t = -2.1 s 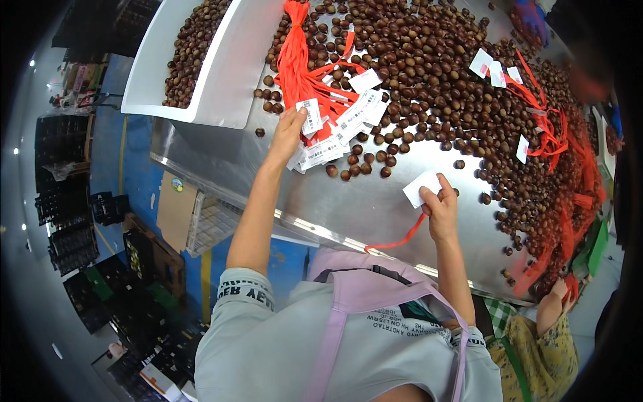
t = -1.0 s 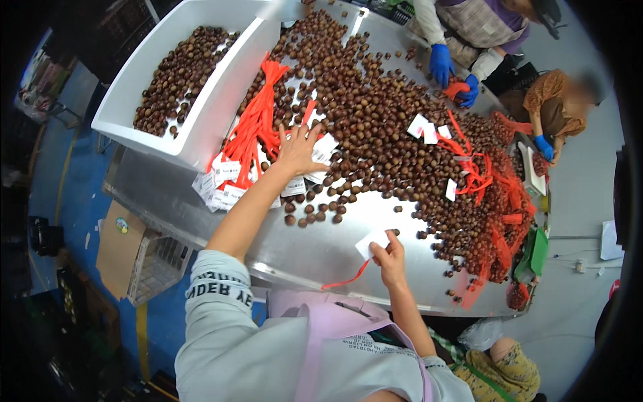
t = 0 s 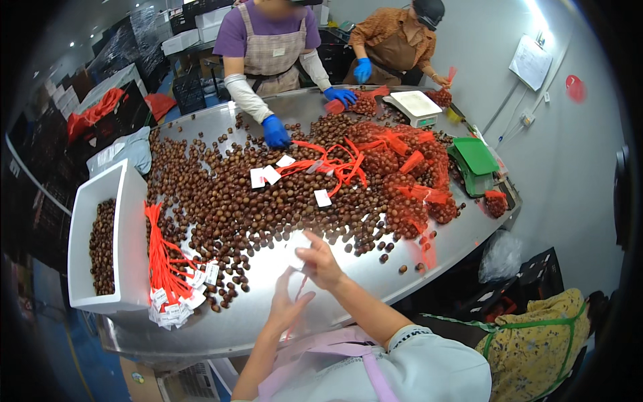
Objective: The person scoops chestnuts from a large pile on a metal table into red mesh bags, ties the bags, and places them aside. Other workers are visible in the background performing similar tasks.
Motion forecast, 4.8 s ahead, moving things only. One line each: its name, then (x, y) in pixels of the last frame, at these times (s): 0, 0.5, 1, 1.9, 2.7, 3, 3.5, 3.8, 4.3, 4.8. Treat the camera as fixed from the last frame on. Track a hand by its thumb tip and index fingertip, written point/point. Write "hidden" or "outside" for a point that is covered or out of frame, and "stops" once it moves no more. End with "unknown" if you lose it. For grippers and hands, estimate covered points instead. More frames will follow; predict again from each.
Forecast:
red mesh bag with white tag: (303, 278) (319, 263) (313, 264) (321, 260) (319, 262) (319, 270) (331, 267) (329, 276) (333, 270) (334, 260)
left hand: (309, 291)/(293, 272) (307, 278)/(316, 283) (304, 267)/(311, 265) (318, 281)/(319, 280) (310, 266)/(318, 278) (311, 272)/(317, 272) (302, 257)/(320, 268) (303, 249)/(313, 265) (333, 265)/(334, 269) (317, 256)/(326, 271)
right hand: (297, 249)/(296, 240) (328, 252)/(328, 237) (325, 291)/(321, 291) (323, 274)/(323, 277) (329, 262)/(325, 265) (337, 249)/(332, 253) (343, 239)/(342, 242) (328, 275)/(330, 272) (348, 240)/(345, 242) (349, 245)/(345, 250)

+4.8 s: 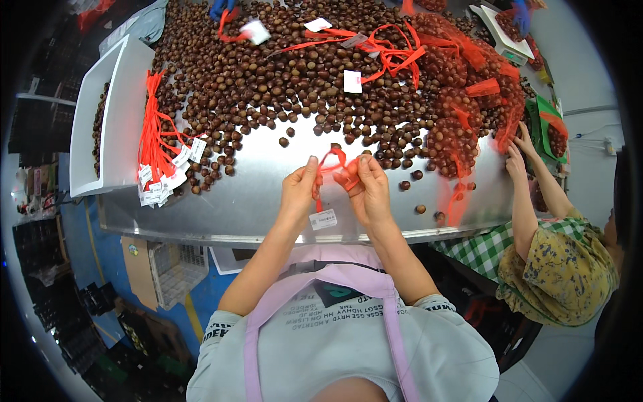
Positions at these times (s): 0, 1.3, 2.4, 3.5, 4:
red mesh bag with white tag: (336, 171) (305, 173) (310, 186) (316, 181) (306, 184)
left hand: (314, 159)/(322, 180) (293, 170)/(296, 176) (306, 188)/(313, 187) (292, 166)/(298, 173) (290, 162)/(286, 175)
right hand: (361, 159)/(354, 164) (403, 94)/(405, 86) (393, 90)/(400, 92) (337, 166)/(338, 175) (330, 176)/(330, 178)

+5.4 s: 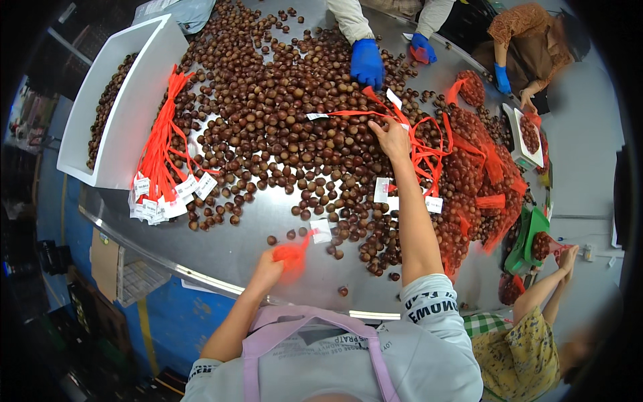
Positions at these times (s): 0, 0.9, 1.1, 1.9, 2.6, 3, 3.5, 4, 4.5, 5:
red mesh bag with white tag: (292, 255) (261, 247) (252, 242) (310, 271) (309, 284) (349, 289) (297, 284) (306, 193) (310, 156) (312, 125)
left hand: (296, 258)/(300, 254) (284, 238)/(289, 229) (277, 235)/(278, 224) (291, 256)/(295, 258) (292, 268)/(308, 263) (358, 317)/(373, 302) (267, 266)/(281, 263) (273, 169)/(275, 174) (279, 135)/(279, 140) (283, 107)/(283, 113)
right hand: (371, 126)/(384, 123) (144, 208)/(150, 184) (264, 252)/(276, 229) (343, 242)/(339, 234) (360, 239)/(347, 243) (370, 231)/(363, 241) (338, 277)/(326, 272) (354, 190)/(359, 194) (356, 150)/(355, 151) (351, 118)/(346, 118)

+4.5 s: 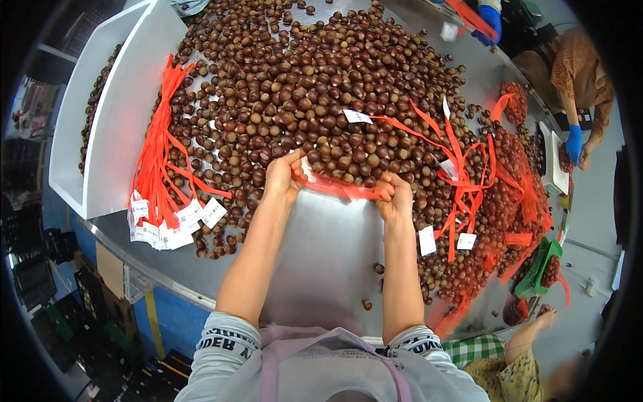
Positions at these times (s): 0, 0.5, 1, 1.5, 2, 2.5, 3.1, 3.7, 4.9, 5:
red mesh bag with white tag: (340, 186) (343, 145) (345, 122) (352, 130) (396, 336) (495, 370) (510, 323) (510, 323) hidden hidden
red mesh bag filled with chestnuts: (462, 281) (462, 281) (462, 281) (462, 281) (462, 281) (462, 281) (462, 281) (509, 292) (501, 296) (501, 296)
red mesh bag with white tag: (455, 211) (455, 211) (455, 211) (455, 211) (455, 211) (455, 211) (455, 211) (455, 211) (428, 297) (410, 297)
left hand: (300, 146)/(300, 154) (304, 110)/(305, 118) (319, 97)/(321, 91) (318, 96)/(328, 91) (412, 222)/(419, 223) (370, 290)/(373, 281) (312, 263)/(288, 244) (369, 278)/(365, 258) (387, 310)/(389, 306) (370, 312)/(371, 311)
right hand: (389, 168)/(389, 170) (386, 128)/(381, 128) (377, 104)/(371, 111) (399, 120)/(386, 116) (373, 265)/(382, 228) (536, 325)/(524, 325) (461, 295)/(481, 286) (530, 300)/(537, 291) (474, 316)/(460, 316) (483, 302)/(470, 303)

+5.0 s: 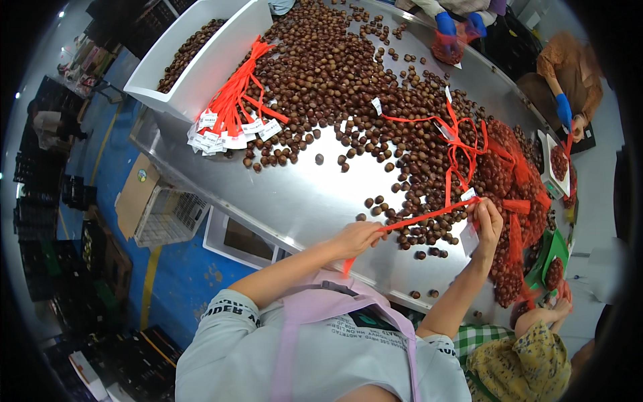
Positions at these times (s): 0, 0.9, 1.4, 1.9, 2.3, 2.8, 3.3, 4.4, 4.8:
red mesh bag with white tag: (417, 219) (347, 174) (387, 182) (370, 175) (351, 178) (327, 173) (346, 192) (337, 215) (340, 216)
left hand: (381, 234)/(381, 238) (341, 176)/(361, 179) (320, 112)/(319, 106) (199, 57)/(186, 45) (320, 204)/(324, 197) (318, 203)/(314, 209) (307, 189)/(309, 205) (318, 204)/(313, 213) (324, 215)/(319, 222)
right hand: (481, 203)/(469, 209) (334, 198)/(335, 199) (378, 192)/(377, 197) (360, 189)/(359, 194) (339, 188)/(339, 195) (308, 213)/(320, 207) (354, 201)/(345, 205) (369, 202)/(363, 210) (368, 201)/(363, 206)

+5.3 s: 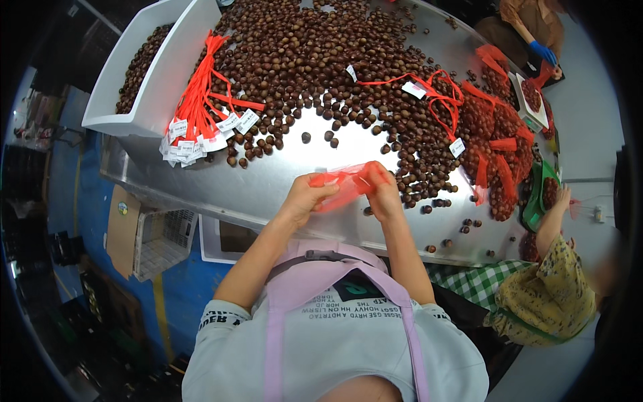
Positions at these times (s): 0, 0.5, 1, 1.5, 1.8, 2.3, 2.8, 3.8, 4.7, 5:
red mesh bag with white tag: (346, 185) (344, 189) (332, 177) (376, 185) (381, 183) (327, 191) (312, 120) (311, 84) (302, 62) (305, 66)
left hand: (330, 181)/(326, 186) (335, 183)/(330, 183) (305, 155)/(304, 162) (369, 216)/(370, 214) (376, 215)/(376, 208) (288, 175)/(299, 170) (269, 110)/(266, 114) (268, 63)/(275, 78) (289, 55)/(286, 47) (290, 53)/(292, 55)
right hand: (365, 168)/(359, 168) (362, 167)/(365, 175) (353, 176)/(357, 172) (385, 150)/(379, 150) (390, 146)/(380, 146) (368, 180)/(354, 177) (357, 110)/(358, 111) (346, 61)/(340, 65) (315, 34)/(309, 37) (340, 34)/(326, 37)

